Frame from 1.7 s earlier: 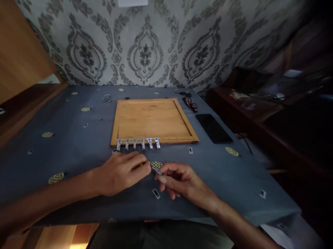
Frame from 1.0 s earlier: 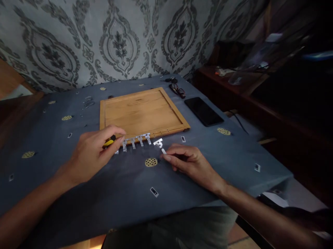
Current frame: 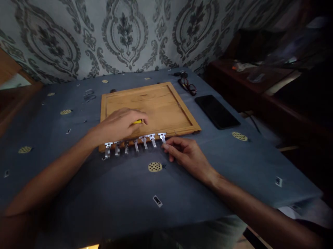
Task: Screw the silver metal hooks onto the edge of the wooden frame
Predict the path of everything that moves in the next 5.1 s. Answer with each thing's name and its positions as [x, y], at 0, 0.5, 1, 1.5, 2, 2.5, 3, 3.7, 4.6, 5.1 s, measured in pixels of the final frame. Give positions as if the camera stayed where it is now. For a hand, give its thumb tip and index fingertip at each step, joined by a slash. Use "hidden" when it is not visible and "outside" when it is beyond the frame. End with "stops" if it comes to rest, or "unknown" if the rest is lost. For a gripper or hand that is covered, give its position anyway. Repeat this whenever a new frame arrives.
yellow and black screwdriver: [136, 122] [124, 126] [123, 126] [123, 126] [124, 126] [124, 127] [124, 128] [125, 128] stops
left hand: [138, 123]/[146, 124] [140, 126]/[151, 129] [143, 129]/[154, 133] [140, 131]/[151, 137] [142, 132]/[153, 138] [145, 132]/[155, 136] [145, 132]/[154, 137] [144, 134]/[154, 139] [144, 131]/[155, 136] [143, 130]/[155, 135]
right hand: [161, 145]/[165, 152] [162, 143]/[165, 150] [160, 143]/[164, 151] [160, 143]/[164, 150] [159, 144]/[162, 147] [162, 144]/[163, 149] [162, 144]/[162, 149] [162, 143]/[163, 149] [173, 143]/[161, 134] [174, 144]/[159, 138]

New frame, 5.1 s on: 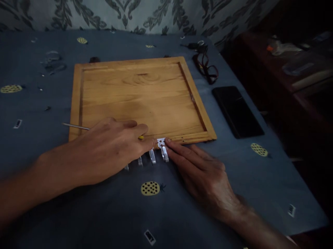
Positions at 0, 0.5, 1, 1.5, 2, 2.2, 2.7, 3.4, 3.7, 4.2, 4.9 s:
left hand: [135, 139]/[152, 143] [140, 143]/[151, 146] [132, 132]/[148, 135] [140, 138]/[153, 142] [137, 138]/[154, 143] [135, 141]/[152, 143] [135, 141]/[151, 144] [130, 142]/[152, 147] [135, 142]/[154, 145] [140, 146]/[153, 147] [138, 138]/[154, 145]
right hand: [179, 159]/[158, 149] [180, 159]/[162, 151] [180, 159]/[162, 152] [180, 159]/[163, 151] [181, 158]/[161, 152] [182, 158]/[163, 153] [168, 160]/[161, 154] [169, 159]/[161, 156] [170, 160]/[159, 156] [170, 162]/[160, 156] [170, 163]/[161, 156]

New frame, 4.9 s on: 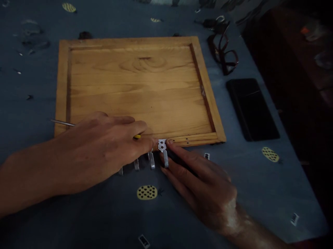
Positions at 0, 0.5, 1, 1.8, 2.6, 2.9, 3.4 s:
left hand: [134, 140]/[154, 146] [137, 142]/[151, 147] [128, 139]/[153, 138] [125, 131]/[143, 141] [128, 133]/[146, 138] [127, 133]/[145, 139] [125, 133]/[148, 137]

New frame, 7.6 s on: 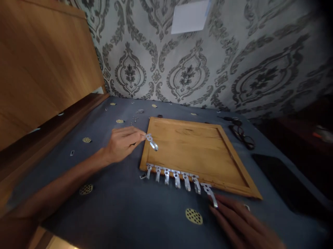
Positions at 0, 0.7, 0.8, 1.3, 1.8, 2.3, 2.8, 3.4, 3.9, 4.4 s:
yellow and black screwdriver: hidden hidden [156, 178] [165, 183] [175, 188] [186, 193] [185, 182] [188, 181] [197, 169] [178, 161]
silver metal hook: hidden [213, 210] [211, 211] [219, 219] [225, 219] stops
silver metal hook: [151, 142] [174, 179] [175, 182] [192, 200] [209, 216] [220, 223] [218, 211] [214, 216] [225, 197] [214, 184]
left hand: [143, 136]/[139, 143] [166, 170]/[162, 178] [168, 174]/[164, 181] [181, 189]/[180, 196] [199, 202]/[199, 212] [201, 199]/[211, 204] [206, 196]/[213, 199] [207, 202]/[211, 200] [214, 184]/[215, 184] [182, 160]/[187, 165]

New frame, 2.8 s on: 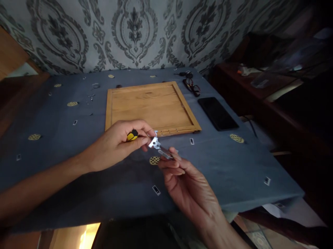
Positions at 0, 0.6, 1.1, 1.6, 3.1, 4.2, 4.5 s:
yellow and black screwdriver: [132, 136] [136, 135] [144, 122] [137, 123] [126, 116] [128, 118] [129, 118]
silver metal hook: [159, 147] [157, 152] [165, 135] [166, 131] stops
left hand: [149, 140]/[155, 140] [152, 145]/[155, 142] [158, 129]/[159, 128] [140, 121]/[146, 124] [150, 127]/[156, 133] [147, 129]/[156, 132] [148, 130]/[157, 132]
right hand: [175, 158]/[173, 150] [164, 168]/[158, 160] [170, 149]/[166, 142] [167, 134]/[169, 132] [163, 137]/[166, 135] [165, 140]/[167, 136] [166, 142]/[167, 137]

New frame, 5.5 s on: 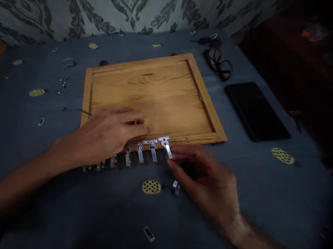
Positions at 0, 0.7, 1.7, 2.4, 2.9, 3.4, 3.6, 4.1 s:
yellow and black screwdriver: [107, 121] [104, 125] [103, 132] [106, 128] stops
left hand: [130, 126]/[141, 135] [135, 131]/[144, 138] [131, 140]/[138, 144] [130, 138]/[144, 149] [131, 139]/[142, 151] [132, 139]/[140, 151] [132, 140]/[141, 151] [132, 140]/[143, 150]
right hand: [169, 160]/[169, 154] [168, 161]/[168, 156] [154, 163]/[154, 165] [158, 164]/[157, 164] [165, 160]/[163, 157] [164, 159]/[160, 158] stops

